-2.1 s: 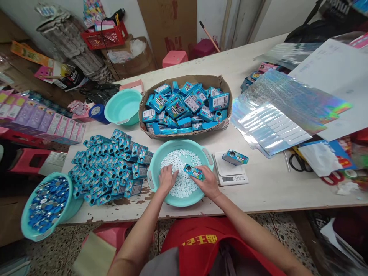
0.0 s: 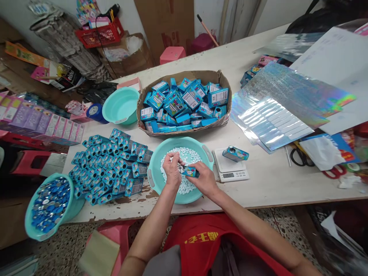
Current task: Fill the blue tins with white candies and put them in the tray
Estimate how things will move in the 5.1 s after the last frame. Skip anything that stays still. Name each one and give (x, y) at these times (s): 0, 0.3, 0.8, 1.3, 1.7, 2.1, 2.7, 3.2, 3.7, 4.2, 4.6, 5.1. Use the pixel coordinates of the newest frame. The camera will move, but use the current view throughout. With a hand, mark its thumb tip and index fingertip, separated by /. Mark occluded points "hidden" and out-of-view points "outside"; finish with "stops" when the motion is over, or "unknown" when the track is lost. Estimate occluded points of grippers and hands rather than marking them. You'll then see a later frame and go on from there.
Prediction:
blue candy tin: (236, 154) (236, 154) (236, 154) (236, 154) (227, 145) (145, 197) (134, 194) stops
blue candy tin: (190, 172) (189, 170) (186, 170) (243, 196) (249, 173) (233, 155) (232, 155) (232, 155) (231, 154) (198, 170) (181, 177) (140, 182)
left hand: (178, 151)/(176, 155) (179, 150)/(177, 155) (177, 159)/(176, 157) (214, 149)/(215, 143) (228, 149)/(228, 141) (145, 194)/(140, 190) (137, 190)/(126, 188) (194, 177)/(195, 174) (182, 167)/(181, 170) (186, 167)/(193, 167) (177, 183)/(178, 172) (142, 182)/(136, 180)
right hand: (188, 174)/(188, 166) (187, 175)/(187, 166) (185, 175)/(186, 165) (246, 203)/(245, 192) (249, 175)/(253, 167) (233, 159)/(240, 151) (258, 163)/(256, 163) (260, 165)/(259, 165) (228, 156)/(235, 150) (194, 173)/(195, 165) (185, 178)/(184, 165) (197, 122)/(203, 115)

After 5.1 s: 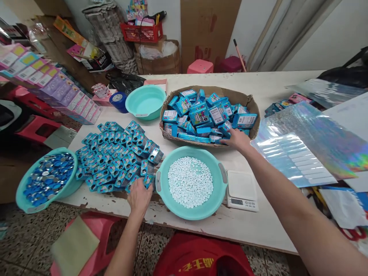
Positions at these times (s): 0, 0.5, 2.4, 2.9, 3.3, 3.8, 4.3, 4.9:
blue candy tin: (225, 140) (225, 141) (214, 201) (207, 185) (205, 190) (207, 190) (206, 188) (206, 185)
left hand: (150, 182)/(144, 178) (180, 175)/(178, 167) (193, 173)/(194, 176) (186, 164)/(188, 168) (194, 166)/(193, 171) (199, 165)/(196, 168) (196, 162)/(197, 170) (200, 163)/(201, 167)
right hand: (220, 138)/(228, 132) (228, 145)/(226, 139) (226, 189)/(200, 186) (203, 192)/(208, 182) (203, 193)/(204, 185) (202, 192)/(204, 183) (204, 192)/(206, 183) (204, 189)/(207, 181)

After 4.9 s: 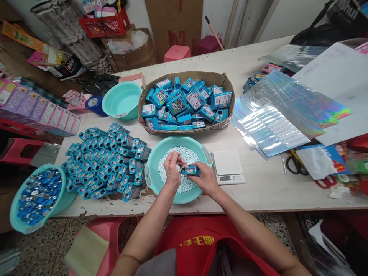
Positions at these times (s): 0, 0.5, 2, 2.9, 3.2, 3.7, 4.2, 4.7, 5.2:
blue candy tin: (190, 170) (191, 170) (185, 174) (190, 167) (190, 170) (193, 169) (222, 168) (232, 162) (233, 161)
left hand: (176, 151)/(181, 155) (170, 149)/(175, 150) (169, 154)/(170, 157) (179, 148)/(178, 153) (181, 148)/(179, 154) (186, 149)/(183, 153) (182, 165)/(179, 161) (185, 140)/(185, 135) (187, 119)/(186, 112)
right hand: (189, 175)/(190, 167) (190, 174)/(193, 165) (182, 177)/(185, 169) (188, 175)/(191, 167) (189, 173)/(191, 166) (190, 173)/(193, 165) (220, 172)/(224, 162) (234, 165)/(245, 154) (271, 165)/(273, 161)

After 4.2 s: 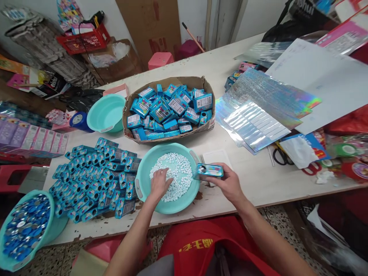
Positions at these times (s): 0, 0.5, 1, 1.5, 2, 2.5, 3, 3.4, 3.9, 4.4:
blue candy tin: (209, 172) (221, 163) stops
blue candy tin: hidden hidden (165, 119) (200, 181) (218, 189) (232, 187) (242, 184) (252, 185) (254, 184) (256, 187)
left hand: (172, 173)/(169, 169) (171, 148)/(171, 143) (171, 126)/(170, 120) (183, 191)/(182, 183) (172, 175)/(172, 178) (180, 155)/(181, 161) (200, 139)/(198, 152) (216, 136)/(217, 148) (204, 131)/(206, 144) (181, 168)/(180, 168)
right hand: (205, 177)/(210, 166) (221, 166)/(231, 154) (254, 163)/(257, 158) (200, 175)/(197, 171) (218, 182)/(217, 178) (235, 180)/(232, 178) (245, 175)/(242, 175) (257, 177)/(254, 177) (259, 176)/(256, 176) (261, 179)/(259, 179)

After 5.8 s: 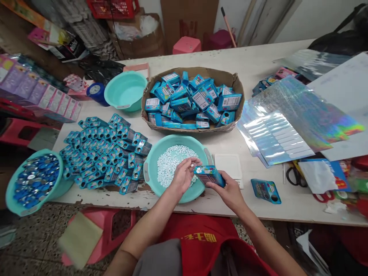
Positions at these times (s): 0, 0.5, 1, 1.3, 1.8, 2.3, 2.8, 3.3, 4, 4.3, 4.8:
blue candy tin: (209, 174) (164, 191) (132, 185) (132, 188) stops
blue candy tin: (266, 191) (266, 191) (266, 191) (263, 192) (227, 174) (198, 189) (200, 174) (187, 176) stops
left hand: (192, 159)/(196, 159) (164, 197)/(162, 187) (136, 186)/(129, 182) (169, 168)/(169, 163) (190, 182)/(191, 180) (192, 181)/(191, 176) (181, 166)/(179, 167) (170, 155)/(170, 156) (173, 152)/(171, 156) (174, 151)/(173, 152) (175, 150)/(177, 156)
right hand: (208, 181)/(211, 173) (200, 184)/(208, 167) (295, 193)/(278, 178) (272, 192)/(264, 188) (230, 175)/(233, 171) (204, 186)/(203, 182) (197, 177)/(202, 169) (184, 180)/(185, 172) (182, 178)/(184, 170) stops

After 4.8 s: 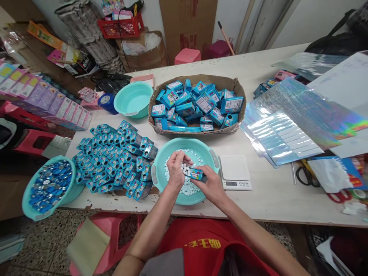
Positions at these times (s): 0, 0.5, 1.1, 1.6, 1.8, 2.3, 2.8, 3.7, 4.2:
blue candy tin: (195, 174) (197, 175) (207, 170) (206, 165) (198, 167) (194, 172) (197, 173) (199, 174) (244, 166)
left hand: (183, 149)/(185, 155) (186, 152)/(190, 159) (199, 167)/(197, 166) (188, 184)/(185, 184) (187, 164)/(183, 171) (181, 152)/(180, 157) (187, 151)/(184, 155) (188, 148)/(187, 158) (182, 143)/(183, 141)
right hand: (192, 176)/(193, 168) (194, 178)/(195, 170) (205, 172)/(209, 164) (202, 168)/(207, 160) (196, 170)/(199, 163) (191, 177)/(192, 169) (193, 177)/(194, 169) (195, 175)/(196, 168) (241, 169)/(246, 162)

